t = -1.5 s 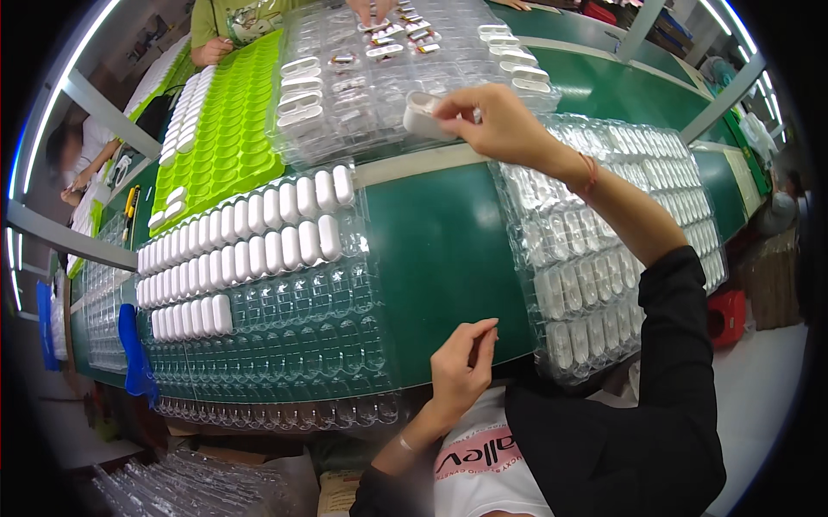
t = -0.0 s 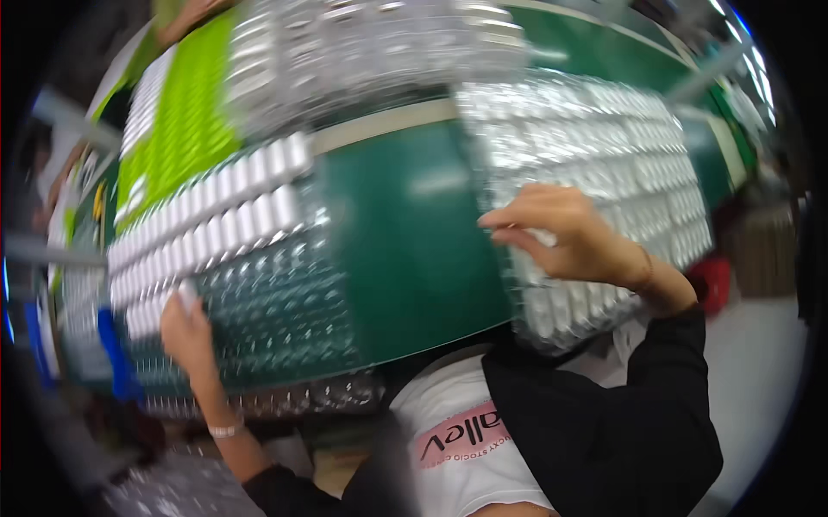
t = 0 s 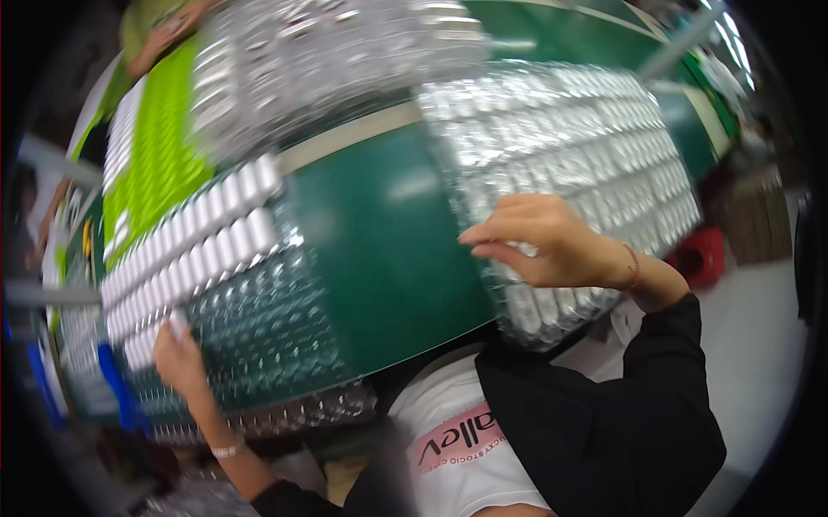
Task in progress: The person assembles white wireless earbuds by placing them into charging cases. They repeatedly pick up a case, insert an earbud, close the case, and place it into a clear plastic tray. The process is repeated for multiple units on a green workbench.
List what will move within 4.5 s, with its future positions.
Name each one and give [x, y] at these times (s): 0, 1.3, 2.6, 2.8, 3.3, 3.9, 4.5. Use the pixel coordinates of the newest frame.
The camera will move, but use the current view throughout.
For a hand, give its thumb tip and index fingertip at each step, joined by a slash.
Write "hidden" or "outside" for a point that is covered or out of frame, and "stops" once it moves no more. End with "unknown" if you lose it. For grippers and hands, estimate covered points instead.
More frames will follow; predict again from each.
white earbud case body: [179, 324] [418, 307] [436, 297] [437, 299] [440, 297] [435, 288] [423, 283]
white earbud case lid: hidden [491, 208] [441, 266] [440, 267] [442, 267] [435, 261] [426, 258]
left hand: [184, 329]/[166, 322] [413, 320]/[395, 287] [437, 310]/[417, 271] [435, 313]/[415, 268] [447, 310]/[426, 294] [441, 300]/[423, 282] [438, 296]/[418, 278]
right hand: [484, 251]/[471, 238] [498, 207]/[479, 194] [461, 271]/[444, 273] [462, 271]/[444, 275] [460, 275]/[446, 276] [451, 275]/[439, 271] [454, 296]/[440, 283]

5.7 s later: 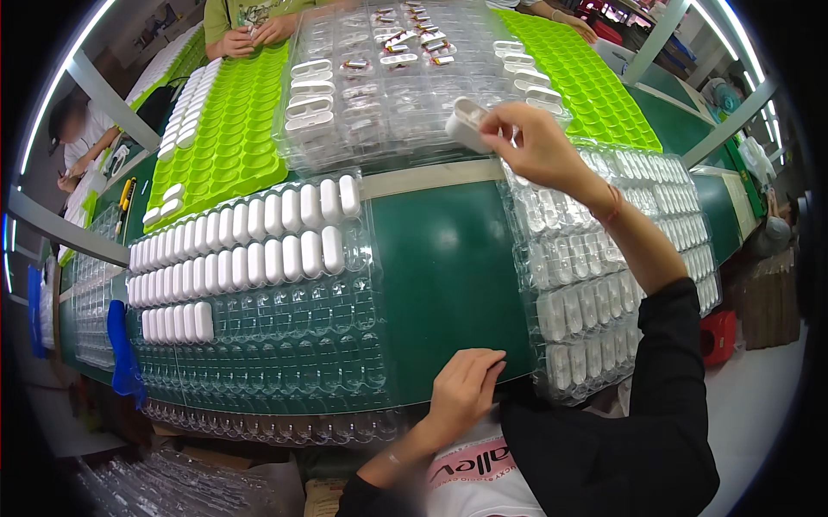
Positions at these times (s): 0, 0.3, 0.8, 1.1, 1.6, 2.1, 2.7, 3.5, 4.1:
white earbud case body: [467, 133] [341, 47] [309, 64] stops
white earbud case lid: [474, 112] [343, 31] [305, 55] stops
white earbud case body: [203, 321] [203, 321] [203, 321] [203, 321] [201, 319] [426, 389] [537, 389] [460, 341] [456, 349]
left hand: [499, 363]/[500, 353] [507, 367]/[508, 358] [506, 369]/[506, 359] [504, 385]/[508, 373] [200, 322]/[192, 318] [427, 397]/[415, 380] [525, 402]/[536, 378] [454, 351]/[439, 318] [458, 364]/[426, 326]
right hand: [491, 147]/[489, 140] [361, 47]/[358, 46] [322, 56]/[321, 54] [328, 44]/[329, 45] [492, 151]/[479, 147] [667, 195]/[662, 192] [612, 157]/[615, 158] [495, 333]/[477, 311] [494, 344]/[473, 324]

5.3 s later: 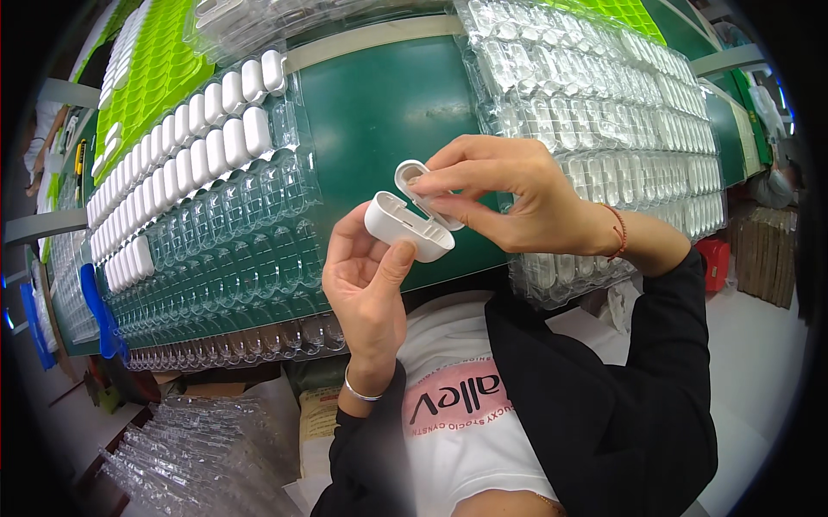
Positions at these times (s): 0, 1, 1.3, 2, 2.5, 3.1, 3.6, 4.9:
white earbud case body: [409, 227] [422, 245] [425, 225] [419, 193] [416, 238] [376, 230] [448, 215] [430, 225]
white earbud case lid: [424, 190] [425, 202] [424, 183] [423, 158] [407, 204] [368, 192] [454, 189] [438, 201]
white case insert with battery: hidden hidden hidden outside outside outside outside [408, 70]
left hand: [402, 242]/[376, 199] [426, 270]/[393, 232] [428, 246]/[397, 210] [441, 217]/[369, 172] [451, 248]/[375, 202] [424, 235]/[338, 205] [467, 230]/[416, 185] [450, 239]/[401, 196]
right hand: [441, 205]/[418, 191] [460, 206]/[427, 212] [454, 202]/[431, 196] [453, 220]/[459, 206] [477, 239]/[468, 222] [399, 248]/[398, 233] outside [446, 59]/[422, 65]

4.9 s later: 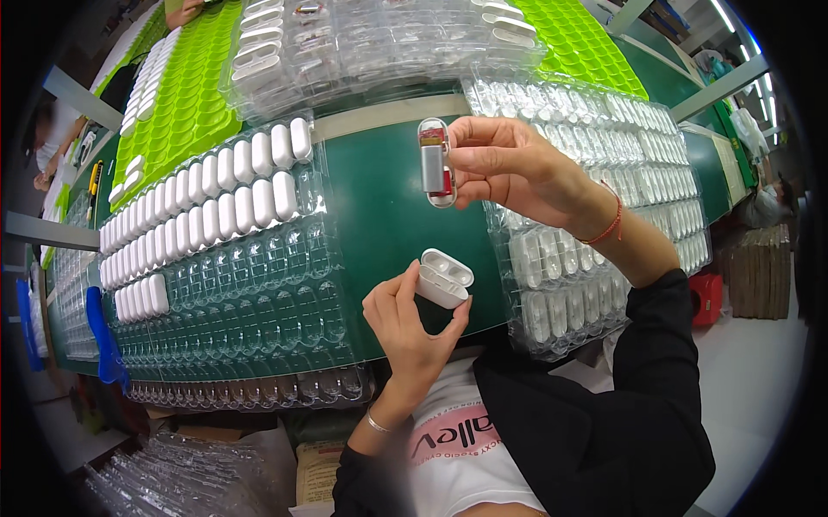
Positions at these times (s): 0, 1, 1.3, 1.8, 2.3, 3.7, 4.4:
white earbud case body: [440, 288] [335, 339] [308, 314] [303, 322] stops
white earbud case lid: [448, 268] [332, 311] [305, 290] [299, 299] stops
white case insert with battery: [436, 163] [426, 241] [423, 256] [412, 286] [418, 321] [428, 313] [408, 296]
left hand: [456, 301]/[416, 263] [365, 336]/[293, 326] [337, 312]/[275, 306] [434, 329]/[379, 294] [420, 326]/[409, 301] [448, 324]/[414, 304] [423, 310]/[387, 282]
right hand: [465, 154]/[444, 156] [453, 235]/[444, 229] [450, 254]/[435, 240] [440, 287]/[430, 276] [441, 330]/[423, 303] [449, 320]/[445, 294] [437, 290]/[423, 270]

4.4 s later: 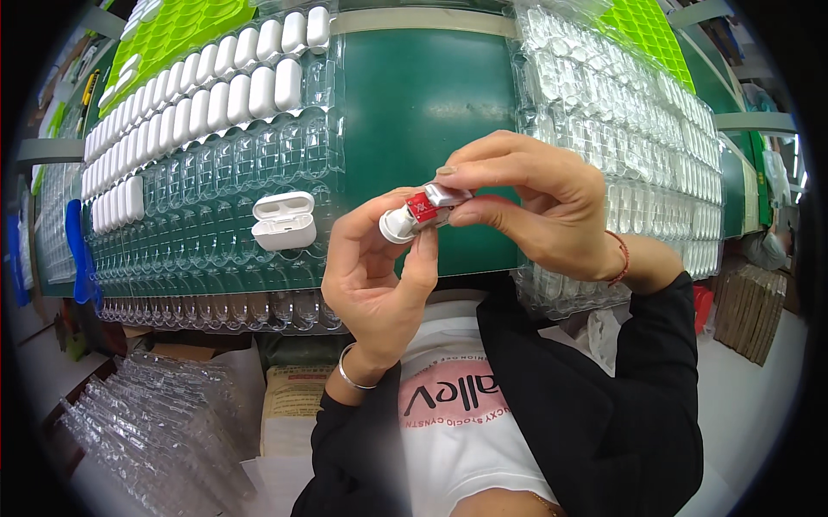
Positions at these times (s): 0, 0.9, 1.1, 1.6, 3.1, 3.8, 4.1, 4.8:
white earbud case body: [285, 233] [285, 233] [285, 233] [285, 233] [395, 232] [393, 225] [411, 222] [459, 317]
white earbud case lid: [283, 206] [283, 206] [283, 206] [283, 206] [384, 175] [393, 175] [418, 169] [461, 341]
white case insert with battery: [422, 212] [420, 214] [423, 219] [411, 222] [395, 196] [388, 208] [412, 211] [446, 247]
left hand: [432, 236]/[393, 194] [429, 235]/[406, 186] [434, 240]/[410, 189] [428, 262]/[377, 207] [419, 233]/[342, 204] [412, 231]/[345, 196] [459, 230]/[337, 189] [435, 329]/[445, 293]
right hand: [456, 213]/[447, 182] [463, 234]/[451, 217] [462, 249]/[456, 228] [444, 241]/[415, 199] [432, 210]/[419, 194] [438, 225]/[412, 218] [472, 218]/[433, 165] [486, 321]/[474, 295]

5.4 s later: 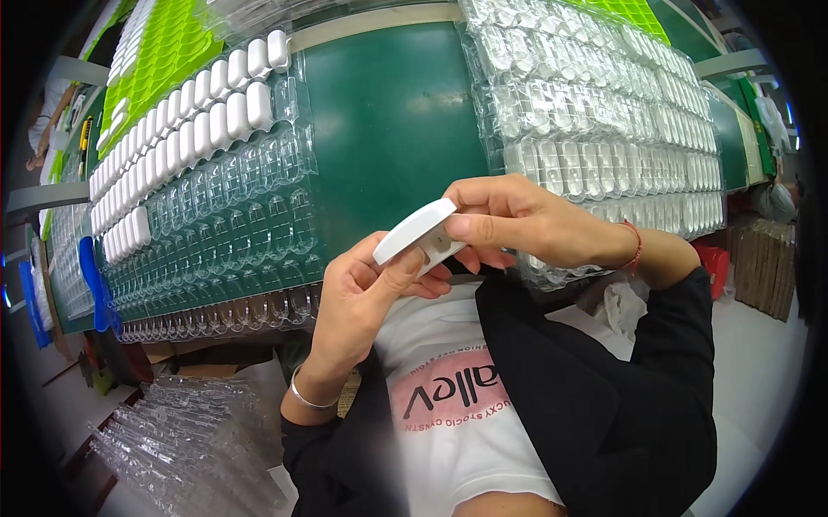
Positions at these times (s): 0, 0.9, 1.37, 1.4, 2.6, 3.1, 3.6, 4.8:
white earbud case body: [431, 246] [402, 217] [429, 212] [428, 211] [105, 125] [100, 134] hidden hidden
white earbud case lid: [414, 229] [393, 201] [423, 199] [422, 198] [103, 122] [99, 131] hidden hidden
white earbud case body: [141, 226] [141, 226] [141, 226] [141, 226] [141, 226] [141, 226] [123, 226] [402, 198]
left hand: [424, 258]/[431, 240] [395, 218]/[397, 199] [400, 230]/[362, 173] [393, 224]/[362, 172] [100, 134]/[102, 119] [95, 157]/[94, 156] [120, 237]/[107, 227] [394, 200]/[392, 168]
right hand: [454, 240]/[439, 240] [421, 216]/[412, 194] [435, 233]/[439, 204] [436, 235]/[441, 206] [421, 127]/[411, 116] [421, 127]/[409, 116] [434, 143]/[427, 129] [489, 117]/[472, 108]

